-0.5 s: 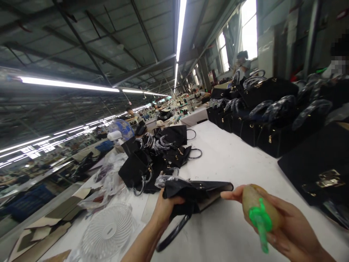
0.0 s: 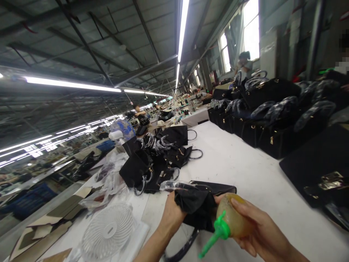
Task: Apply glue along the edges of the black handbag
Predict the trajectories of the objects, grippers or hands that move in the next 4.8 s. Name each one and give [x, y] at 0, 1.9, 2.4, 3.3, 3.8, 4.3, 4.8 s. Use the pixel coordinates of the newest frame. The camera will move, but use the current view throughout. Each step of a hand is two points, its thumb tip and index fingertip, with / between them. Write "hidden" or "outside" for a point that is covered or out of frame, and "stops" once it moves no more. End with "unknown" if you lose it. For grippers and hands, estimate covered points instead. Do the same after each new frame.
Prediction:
black handbag: [201, 205] [215, 241] [212, 252] stops
glue bottle with green nozzle: [233, 218] hidden [284, 223] [284, 220] [285, 222] [288, 227] [284, 220]
left hand: [195, 196]/[195, 195] [221, 203]/[223, 204] stops

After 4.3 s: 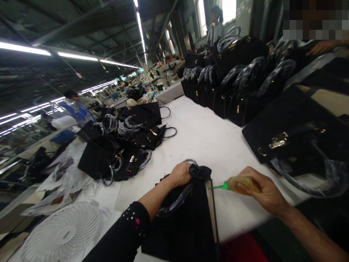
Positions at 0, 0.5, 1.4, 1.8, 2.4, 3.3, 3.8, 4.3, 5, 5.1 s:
black handbag: [183, 221] [183, 220] [184, 221] [184, 221] [184, 220] [184, 217] [184, 217] [184, 216] [178, 185] [177, 184]
glue bottle with green nozzle: [242, 185] [239, 180] [239, 180] [243, 190] [246, 202] [254, 226] [261, 244] [260, 247] [236, 190] [234, 188]
right hand: [237, 182]/[237, 183] [237, 182]/[237, 181] [235, 181]/[234, 179] [239, 190]/[239, 189] [246, 206]/[244, 204] [253, 232]/[251, 225] [259, 250]/[255, 239] [256, 246]/[257, 246] [231, 194]/[232, 188] [230, 192]/[230, 187]

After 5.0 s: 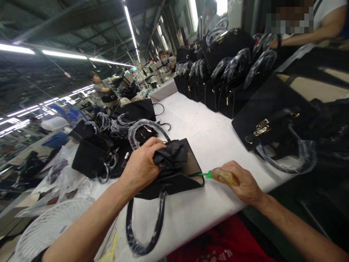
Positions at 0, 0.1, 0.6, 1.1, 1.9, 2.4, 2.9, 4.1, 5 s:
black handbag: [168, 173] [168, 174] [161, 171] [161, 162] [160, 157] [138, 192] [166, 203] [167, 208] [168, 215]
glue bottle with green nozzle: [224, 176] [222, 174] [224, 172] [217, 163] [206, 149] [226, 159] [257, 175] [224, 188] [226, 186]
left hand: [161, 159]/[168, 154] [162, 166]/[171, 151] [150, 153]/[156, 151] [152, 153]/[154, 140] [149, 157]/[155, 151] [118, 168]/[133, 157] [153, 178]/[163, 173] [152, 183]/[161, 180] [153, 188]/[163, 183]
right hand: [220, 180]/[220, 174] [219, 178]/[219, 174] [222, 172]/[223, 170] [214, 165]/[215, 163] [204, 148]/[206, 148] unknown

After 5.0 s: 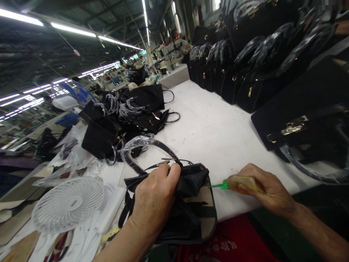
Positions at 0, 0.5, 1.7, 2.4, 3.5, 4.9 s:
black handbag: [178, 207] [177, 211] [178, 216] [178, 218] [177, 219] [177, 230]
glue bottle with green nozzle: [243, 185] [241, 190] [241, 189] [244, 192] [249, 206] [254, 222]
left hand: [163, 177]/[173, 174] [163, 180]/[174, 175] [164, 184]/[174, 179] [164, 185]/[175, 179] [167, 186]/[175, 181] [166, 199]/[173, 191]
right hand: [240, 186]/[237, 182] [241, 192]/[238, 188] [240, 192]/[237, 189] [243, 194]/[241, 190] [248, 206]/[251, 211] [256, 220]/[255, 224]

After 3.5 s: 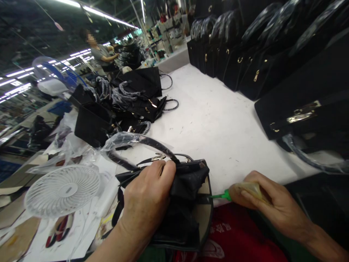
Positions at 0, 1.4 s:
black handbag: [172, 207] [172, 219]
glue bottle with green nozzle: [246, 194] [252, 209]
left hand: [162, 174]/[171, 169] [160, 188]/[168, 179]
right hand: [245, 194]/[248, 198] [254, 207]/[252, 211]

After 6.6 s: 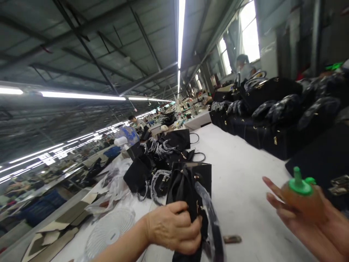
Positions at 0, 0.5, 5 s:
black handbag: [190, 200] [196, 206] [184, 214]
glue bottle with green nozzle: [303, 200] [233, 171] [232, 217]
left hand: [195, 242]/[198, 236] [190, 249]/outside [172, 202]/[178, 199]
right hand: [301, 182]/[282, 177] [230, 154]/[223, 164] [231, 203]/[224, 200]

